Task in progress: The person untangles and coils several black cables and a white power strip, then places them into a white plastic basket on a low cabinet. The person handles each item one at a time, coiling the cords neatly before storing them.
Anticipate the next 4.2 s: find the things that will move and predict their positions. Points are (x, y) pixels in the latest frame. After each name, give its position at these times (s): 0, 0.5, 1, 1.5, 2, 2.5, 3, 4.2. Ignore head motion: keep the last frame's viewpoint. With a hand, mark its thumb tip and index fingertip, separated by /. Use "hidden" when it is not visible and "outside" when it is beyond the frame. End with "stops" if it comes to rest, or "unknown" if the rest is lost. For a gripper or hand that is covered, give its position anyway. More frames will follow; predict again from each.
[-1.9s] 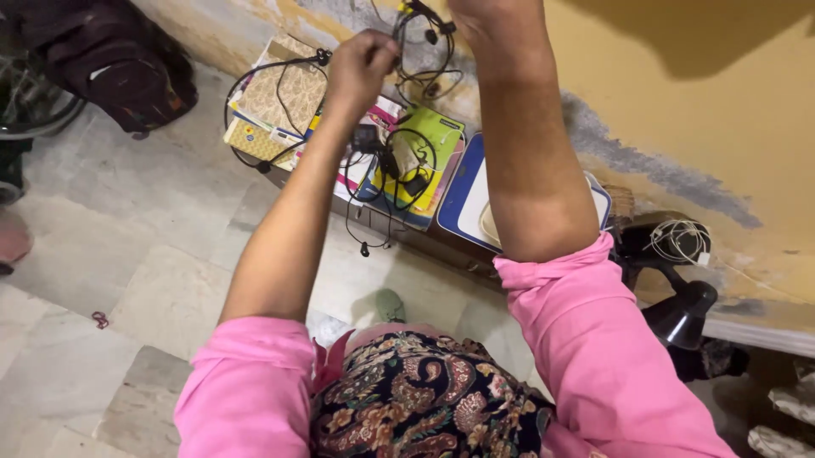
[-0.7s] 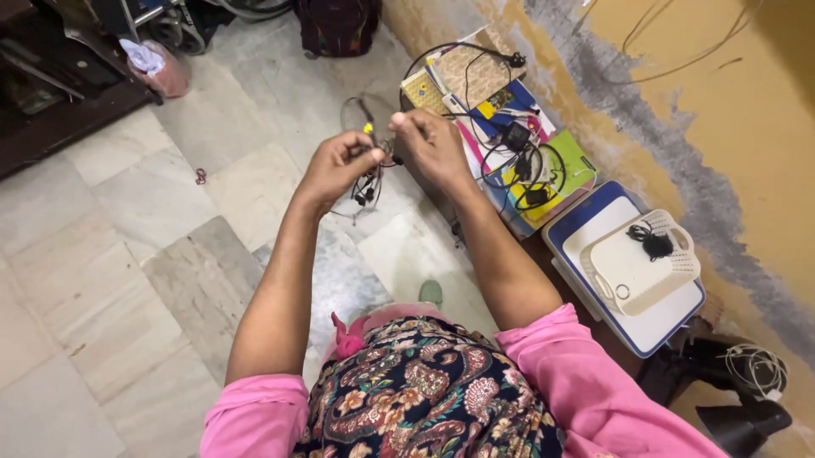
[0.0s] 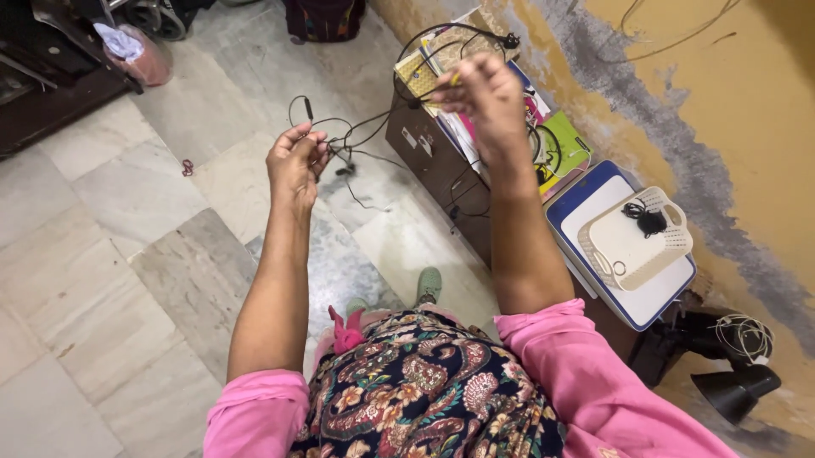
black earphones: (337, 142) (356, 136) (386, 160) (415, 183) (455, 105) (432, 96) (346, 139) (342, 147)
black earphones with yellow plug: (414, 102) (446, 81) (392, 129) (415, 177) (463, 93) (453, 79) (368, 142) (361, 131)
left hand: (315, 134)/(310, 125) (321, 104)/(317, 93) (393, 51)/(403, 27) outside (383, 119)/(375, 104) (391, 119)/(393, 123) (312, 124)/(326, 110) (311, 148)/(306, 158)
right hand: (462, 64)/(459, 70) (514, 15)/(506, 14) (421, 133)/(420, 115) (421, 140)/(420, 144) (485, 38)/(474, 52) (518, 19)/(506, 29) (477, 64)/(472, 71) (517, 2)/(510, 24)

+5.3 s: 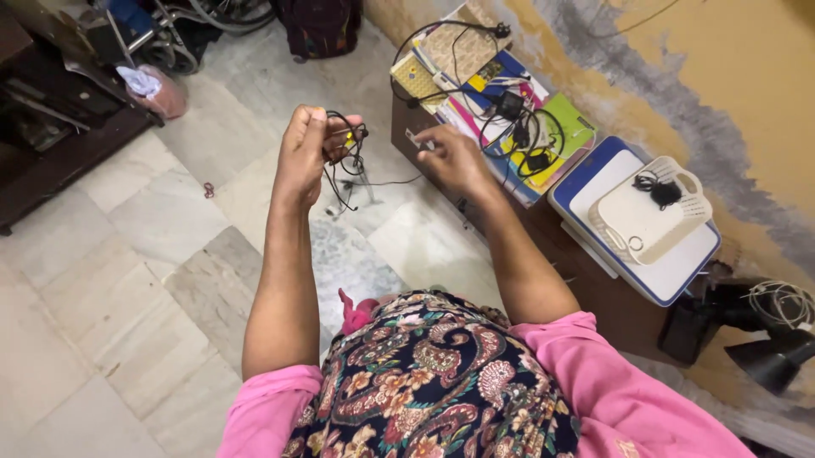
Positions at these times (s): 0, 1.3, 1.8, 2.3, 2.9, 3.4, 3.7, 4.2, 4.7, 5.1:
black earphones: (344, 153) (374, 159) (361, 160) (342, 123) (302, 106) (313, 111) (311, 134) (344, 166) (360, 180) (372, 178)
black earphones with yellow plug: (352, 140) (383, 148) (372, 174) (383, 159) (383, 141) (411, 146) (381, 123) (365, 150) (370, 186) (374, 196)
left hand: (317, 110)/(327, 122) (346, 146)/(358, 157) (358, 156)/(351, 161) (301, 113)/(304, 129) (235, 81)/(242, 101) (264, 107)/(275, 117) (268, 120)/(304, 145) (332, 146)/(354, 165) (363, 152)/(370, 157) (375, 148)/(379, 139)
right hand: (422, 155)/(420, 138) (387, 125)/(388, 112) (374, 140)/(367, 118) (401, 150)/(393, 126) (419, 148)/(423, 143) (414, 152)/(411, 142) (420, 124)/(407, 89) (392, 124)/(379, 110) (403, 141)/(406, 123) (404, 141)/(408, 144)

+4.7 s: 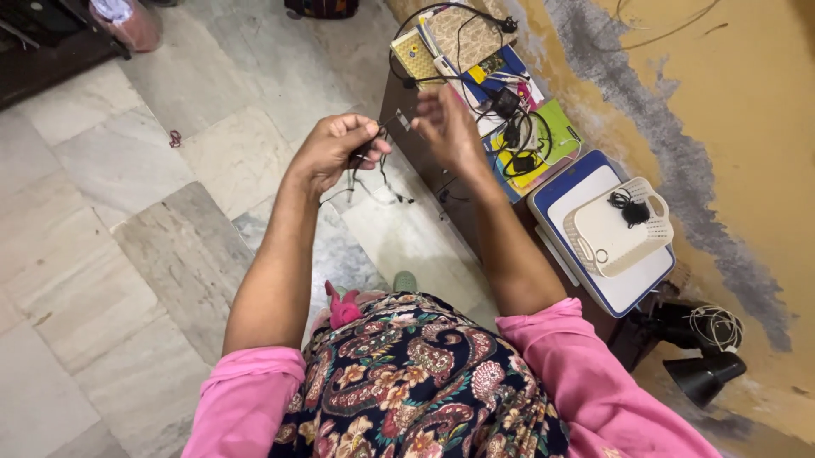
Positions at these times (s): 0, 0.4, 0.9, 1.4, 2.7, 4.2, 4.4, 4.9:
black earphones: (365, 155) (376, 154) (361, 158) (322, 133) (234, 145) (366, 132) (410, 156) (498, 152)
black earphones with yellow plug: (376, 163) (376, 173) (378, 151) (401, 135) (579, 92) (606, 105) (592, 122) (578, 140)
left hand: (373, 126)/(379, 132) (383, 122)/(388, 113) (364, 130)/(368, 114) (291, 112)/(290, 92) (126, 93)/(120, 77) (353, 110)/(359, 112) (417, 134)/(423, 141) (519, 126)/(528, 134)
right hand: (415, 119)/(421, 100) (416, 119)/(418, 123) (400, 122)/(396, 129) (460, 77)/(452, 84) (637, 31)/(619, 40) (693, 66)/(685, 73) (637, 104)/(636, 102) (605, 141)/(612, 134)

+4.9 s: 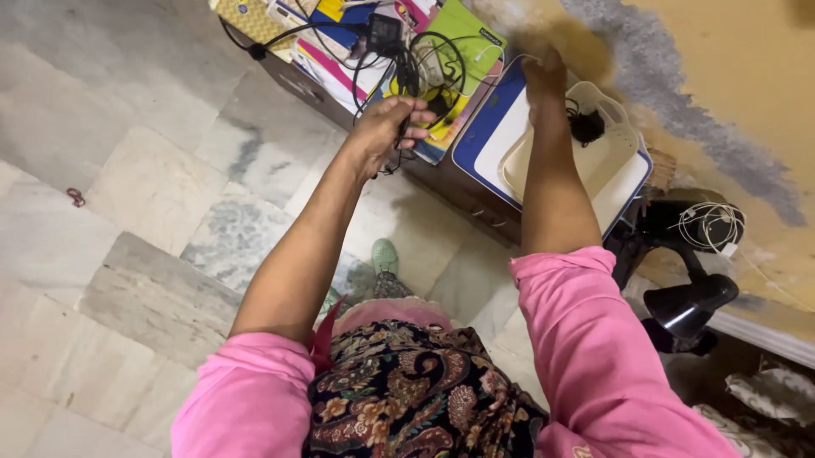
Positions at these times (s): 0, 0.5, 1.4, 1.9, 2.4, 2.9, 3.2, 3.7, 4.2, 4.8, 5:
black earphones: (397, 140) (386, 153) (193, 188) (176, 202) (191, 188) (69, 203) (77, 200) (224, 244) (250, 246) (155, 171) (162, 189)
black earphones with yellow plug: (499, 61) (479, 69) stops
left hand: (408, 102)/(423, 105) (410, 94)/(418, 108) (187, 236)/(201, 230) (139, 255)/(162, 256) (89, 226)/(129, 214) outside (7, 181)/(12, 163) (226, 209)/(246, 211) (235, 223)/(264, 222) (95, 149)/(121, 132) (129, 160)/(149, 150)
right hand: (526, 58)/(534, 44) (415, 107)/(393, 83) (260, 27)/(258, 43) (302, 17)/(296, 30) (274, 180)/(260, 168) (238, 221)/(223, 215) (238, 262)/(217, 242) (235, 232)/(217, 227) (247, 194)/(237, 203) (248, 259)/(237, 246) (253, 249)/(237, 245)

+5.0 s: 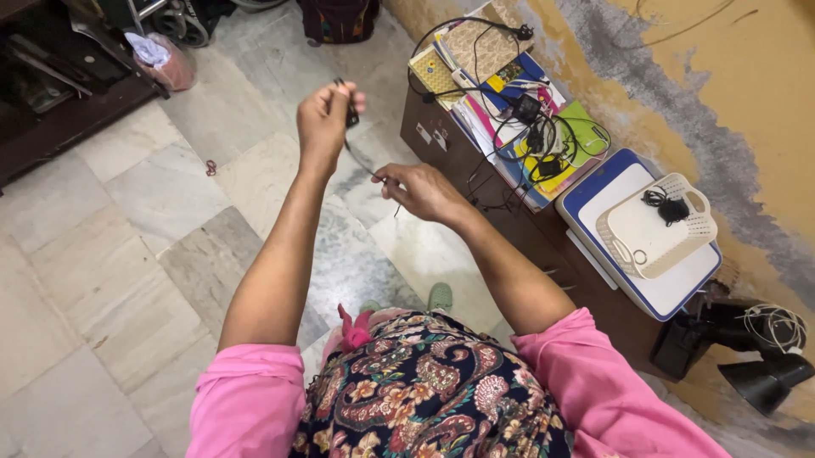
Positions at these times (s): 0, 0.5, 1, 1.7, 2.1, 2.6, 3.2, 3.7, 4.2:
black earphones: (350, 114) (384, 169) (403, 136) (390, 123) (374, 104) (389, 175) (396, 114) (387, 166) (403, 175)
left hand: (342, 86)/(353, 86) (386, 131)/(402, 160) (401, 124)/(421, 108) (372, 94)/(404, 97) (371, 90)/(387, 82) (400, 143)/(405, 173) (383, 84)/(414, 92) (390, 124)/(390, 159) (391, 124)/(425, 176)
right hand: (389, 186)/(377, 179) (400, 139)/(396, 132) (406, 147)/(390, 157) (381, 178)/(369, 172) (382, 186)/(370, 173) (406, 157)/(410, 146) (392, 166)/(378, 160) (394, 175)/(393, 167) (411, 152)/(406, 150)

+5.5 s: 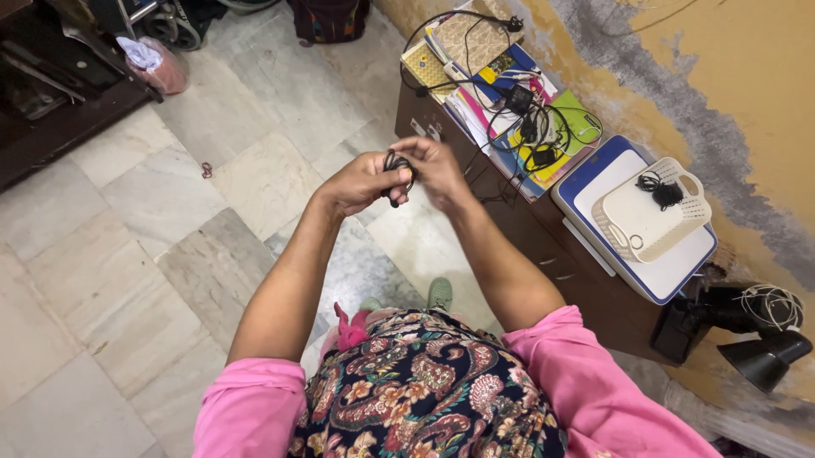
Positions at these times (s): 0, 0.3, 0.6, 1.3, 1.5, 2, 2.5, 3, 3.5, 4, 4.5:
black earphones: (397, 176) (394, 183) (397, 183) (404, 181) (408, 182) (414, 162) (461, 167) (540, 179) (613, 199) (646, 208) (621, 216)
left hand: (408, 177)/(405, 184) (403, 162)/(402, 178) (408, 165)/(401, 182) (418, 165)/(410, 179) (422, 164)/(415, 180) (426, 168)/(418, 154) (461, 183)/(462, 167) (534, 176)/(554, 199) (579, 214)/(579, 215) (632, 208)/(637, 202) (622, 211)/(612, 212)
right hand: (399, 153)/(394, 147) (395, 170)/(400, 144) (398, 169)/(403, 163) (429, 166)/(410, 177) (418, 182)/(410, 178) (425, 166)/(423, 163) (477, 163)/(471, 161) (558, 180)/(555, 174) (626, 204)/(623, 202) (627, 221)/(620, 213) (609, 224)/(602, 224)

